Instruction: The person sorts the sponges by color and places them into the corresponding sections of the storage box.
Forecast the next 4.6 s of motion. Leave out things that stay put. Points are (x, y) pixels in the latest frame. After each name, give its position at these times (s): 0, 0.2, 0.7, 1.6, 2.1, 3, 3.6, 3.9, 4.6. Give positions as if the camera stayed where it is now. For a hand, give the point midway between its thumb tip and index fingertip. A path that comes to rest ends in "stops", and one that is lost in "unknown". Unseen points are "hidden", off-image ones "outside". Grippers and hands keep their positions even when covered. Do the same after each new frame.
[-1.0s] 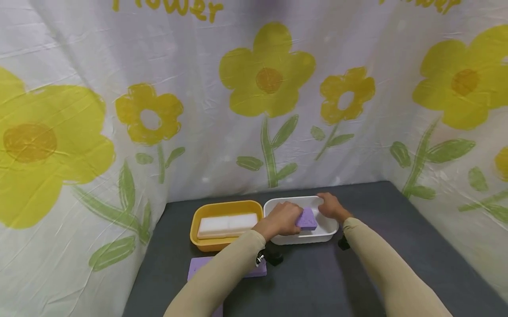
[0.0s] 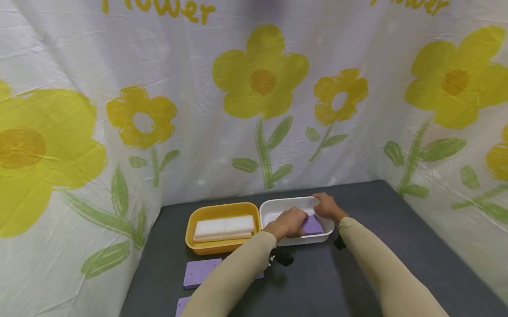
purple sponge: (259, 275) (259, 275) (259, 275) (259, 275) (259, 275) (259, 275) (242, 270) (244, 268) (248, 269)
left hand: (301, 229) (302, 229) (305, 229) (297, 222) (284, 219) (251, 254) (239, 268) stops

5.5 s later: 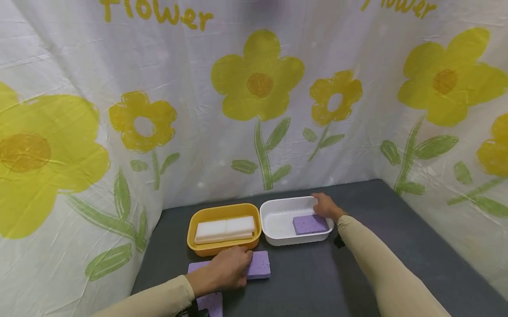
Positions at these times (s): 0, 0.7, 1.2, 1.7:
purple sponge: (254, 265) (268, 232) (286, 220) (304, 219)
left hand: (243, 268) (258, 235) (277, 220) (295, 220)

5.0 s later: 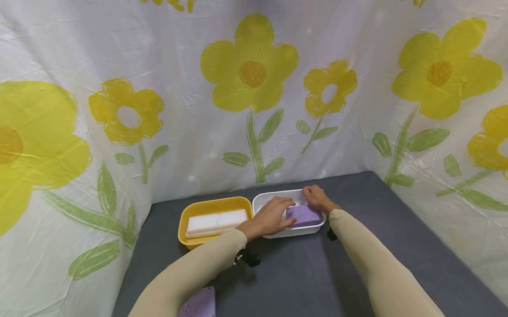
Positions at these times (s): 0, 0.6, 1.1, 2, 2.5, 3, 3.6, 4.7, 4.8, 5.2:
purple sponge: (195, 269) (195, 269) (195, 269) (197, 270) hidden hidden (207, 265) (253, 221) (256, 219) (266, 213)
left hand: (290, 212) (274, 220) (246, 236) (190, 270) unknown

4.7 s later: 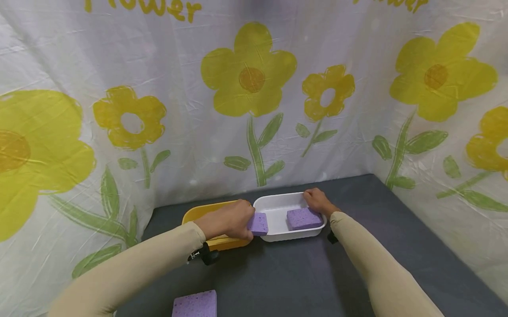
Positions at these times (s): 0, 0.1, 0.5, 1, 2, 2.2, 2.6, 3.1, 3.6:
purple sponge: (253, 224) (256, 221) (267, 216) (273, 219) (278, 223) (278, 223) (277, 223) stops
left hand: (247, 227) (250, 224) (260, 218) (268, 221) (269, 225) (269, 226) (269, 226) (268, 223) (261, 217)

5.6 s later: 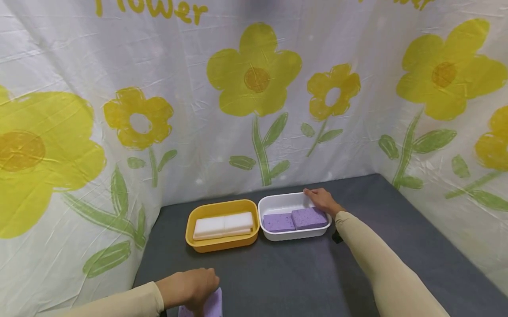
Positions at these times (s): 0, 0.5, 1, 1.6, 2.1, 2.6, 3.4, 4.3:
purple sponge: hidden hidden (211, 299) (224, 265) (247, 235) (267, 218) (281, 220) hidden

